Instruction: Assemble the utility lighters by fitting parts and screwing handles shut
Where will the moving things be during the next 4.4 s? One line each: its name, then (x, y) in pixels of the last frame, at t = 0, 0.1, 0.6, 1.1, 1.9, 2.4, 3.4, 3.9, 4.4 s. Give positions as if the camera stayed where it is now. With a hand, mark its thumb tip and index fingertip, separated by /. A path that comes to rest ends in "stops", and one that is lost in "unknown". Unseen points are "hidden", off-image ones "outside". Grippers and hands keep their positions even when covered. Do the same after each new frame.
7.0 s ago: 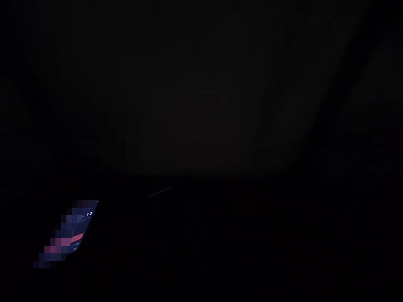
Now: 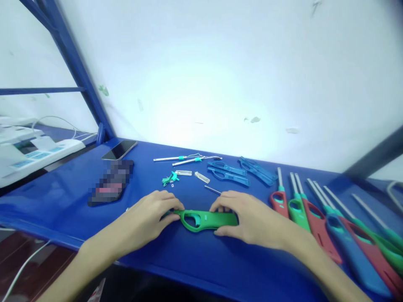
green handle cover shell: (207, 220) (206, 220) (206, 220) (206, 220) (206, 220) (206, 221) (206, 217) (205, 213) (206, 210)
left hand: (180, 217)/(181, 206) (179, 217)/(180, 209) (178, 216)/(181, 211) (178, 217)/(180, 211) (179, 216)/(181, 214) (178, 218)/(181, 214) (178, 210)/(188, 203) (180, 209)/(191, 204) unknown

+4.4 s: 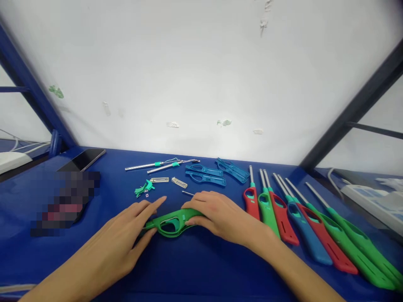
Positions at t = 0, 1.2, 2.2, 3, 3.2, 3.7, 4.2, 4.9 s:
right hand: (186, 223)/(183, 214) (185, 223)/(179, 218) (183, 227)/(175, 218) (185, 228)/(176, 225) (186, 227)/(178, 225) (185, 228)/(181, 226) (185, 228)/(179, 224) (183, 228)/(183, 226)

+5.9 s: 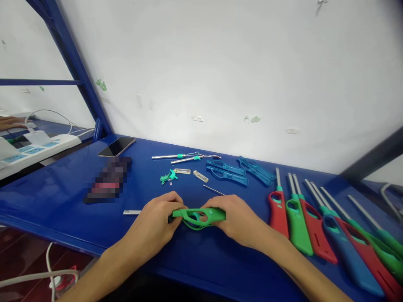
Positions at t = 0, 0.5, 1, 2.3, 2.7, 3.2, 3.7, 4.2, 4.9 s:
green handle cover shell: (207, 214) (207, 214) (213, 208) (210, 204) (207, 204) stops
left hand: (190, 214)/(185, 216) (187, 220)/(183, 219) (188, 214)/(186, 216) (191, 221)/(200, 216) (191, 220)/(203, 213) (192, 222)/(199, 217) (192, 220)/(202, 217) (191, 219)/(204, 215) (191, 210)/(188, 210)
right hand: (206, 219)/(203, 217) (205, 219)/(203, 217) (206, 211)/(205, 213) (206, 212)/(214, 214) (204, 213)/(211, 213) (203, 215)/(212, 218) (204, 214)/(212, 216) stops

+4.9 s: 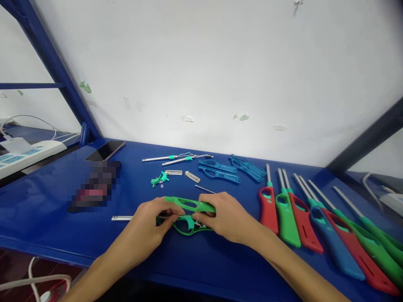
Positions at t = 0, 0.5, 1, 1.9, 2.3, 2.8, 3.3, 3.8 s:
green handle cover shell: (197, 206) (197, 207) (196, 207) (198, 212) (199, 220) stops
left hand: (181, 212)/(179, 212) (182, 212)/(179, 212) (181, 212)/(177, 211) (169, 212)/(178, 206) (170, 218)/(177, 217) stops
right hand: (195, 215)/(203, 215) (195, 215)/(203, 215) (196, 216)/(202, 215) (199, 221)/(197, 213) (201, 232)/(202, 219) (200, 233)/(201, 220) (198, 238)/(197, 218) (198, 234)/(202, 222)

